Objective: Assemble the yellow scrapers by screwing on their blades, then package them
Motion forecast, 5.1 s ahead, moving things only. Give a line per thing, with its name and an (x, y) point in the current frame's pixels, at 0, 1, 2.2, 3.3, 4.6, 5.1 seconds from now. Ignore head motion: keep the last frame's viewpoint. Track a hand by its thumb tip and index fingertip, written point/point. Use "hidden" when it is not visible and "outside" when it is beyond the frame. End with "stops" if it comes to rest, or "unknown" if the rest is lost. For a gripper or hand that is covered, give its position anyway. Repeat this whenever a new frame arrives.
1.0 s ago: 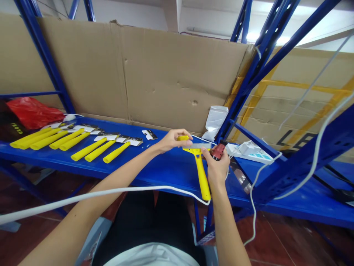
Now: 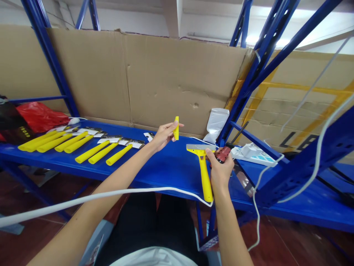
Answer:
red and black screwdriver: (223, 153) (218, 152) (214, 150) (214, 150) (219, 153) (219, 154)
yellow blade clamp plate: (176, 128) (195, 143) (200, 146) (200, 147) (203, 146) (203, 146)
left hand: (180, 120)/(182, 127) (191, 145)/(190, 143) (198, 148)/(195, 146) (198, 145)/(199, 143) (193, 142)/(193, 142) (190, 137)/(193, 139)
right hand: (207, 147)/(217, 153) (200, 148)/(211, 153) (196, 148)/(205, 152) (195, 150)/(205, 150) (202, 148)/(204, 154) (202, 148)/(201, 155)

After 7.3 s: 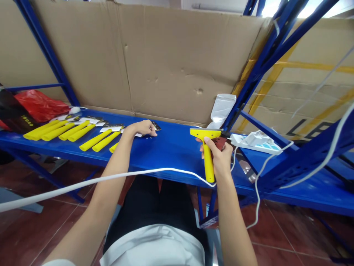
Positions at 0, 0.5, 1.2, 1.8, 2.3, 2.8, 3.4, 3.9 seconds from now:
yellow scraper handle: (209, 159) (206, 163) (206, 166) (208, 164) (212, 157) (212, 157) (211, 159) (208, 163)
red and black screwdriver: (221, 142) (209, 141) (206, 142) (211, 140) (226, 140) (226, 141) (223, 140) (212, 139)
yellow blade clamp plate: (205, 133) (195, 139) (190, 142) (195, 138) (210, 131) (210, 132) (207, 133) (200, 137)
left hand: (156, 137)/(154, 135) (197, 138)/(192, 137) (204, 142)/(199, 135) (202, 136)/(198, 130) (148, 136)/(145, 136) (149, 137)/(146, 138) (172, 133)/(169, 135) (193, 137)/(190, 138)
right hand: (204, 137)/(204, 142) (194, 142)/(195, 146) (193, 142)/(193, 145) (196, 141)/(196, 144) (209, 135)/(208, 142) (208, 135)/(208, 143) (207, 135)/(204, 142) (197, 140)/(197, 143)

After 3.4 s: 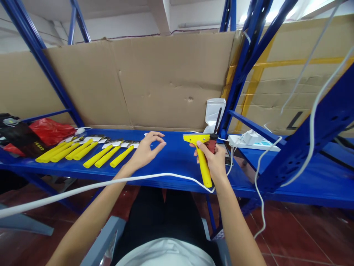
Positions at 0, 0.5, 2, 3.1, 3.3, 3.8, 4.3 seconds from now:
yellow scraper handle: (204, 163) (202, 167) (203, 162) (182, 154) (165, 164) (133, 175) (136, 174)
red and black screwdriver: (212, 143) (203, 143) (213, 143) (196, 150) (183, 151) (172, 130) (176, 137)
yellow blade clamp plate: (196, 138) (191, 143) (197, 137) (184, 140) (168, 144) (135, 147) (140, 147)
left hand: (165, 143)/(163, 145) (185, 143)/(183, 145) (160, 143)/(161, 137) (184, 161)/(189, 142) (171, 163)/(167, 145) (135, 167)/(130, 151) (139, 168)/(133, 151)
right hand: (196, 141)/(196, 147) (188, 146)/(190, 149) (198, 140)/(198, 147) (184, 153)/(190, 161) (169, 154)/(173, 151) (167, 130)/(175, 131) (170, 141)/(170, 139)

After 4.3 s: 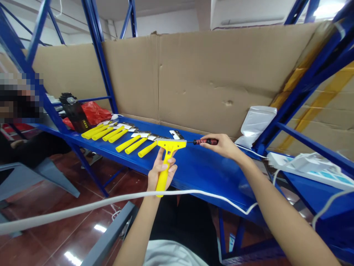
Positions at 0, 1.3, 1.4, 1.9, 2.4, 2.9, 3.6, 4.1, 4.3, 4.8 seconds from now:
red and black screwdriver: (207, 141) (203, 142) (205, 139) (211, 132) (207, 136) (206, 139) stops
left hand: (168, 165)/(163, 146) (166, 161)/(158, 143) (166, 161)/(159, 144) (167, 157)/(159, 143) stops
right hand: (200, 144)/(199, 142) (198, 144)/(197, 142) (199, 141)/(198, 138) (204, 133)/(205, 132) (201, 137)/(201, 136) (198, 141)/(199, 140) stops

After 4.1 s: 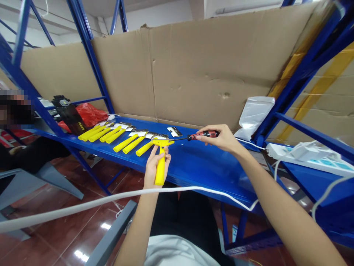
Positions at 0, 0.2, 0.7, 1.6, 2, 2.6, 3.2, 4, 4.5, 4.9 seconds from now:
yellow scraper handle: (161, 164) (161, 164) (161, 163) (167, 164) (182, 159) (188, 161) stops
red and black screwdriver: (202, 134) (203, 134) (205, 134) (199, 129) (214, 109) (228, 112) (232, 116) (230, 118) (227, 114) (226, 111)
yellow blade clamp plate: (163, 143) (163, 142) (163, 143) (170, 142) (186, 135) (194, 139) stops
left hand: (164, 153)/(156, 142) (164, 153)/(155, 142) (166, 154)/(156, 141) (172, 155)/(163, 141) (188, 150)/(179, 135) (195, 154)/(185, 137) stops
right hand: (196, 138)/(197, 136) (196, 138)/(197, 136) (196, 138)/(198, 136) (195, 137)/(193, 134) (202, 123)/(202, 102) (222, 122)/(223, 115) (227, 128)/(223, 122) (220, 124)/(228, 119) (214, 119)/(222, 114) (215, 118)/(225, 111)

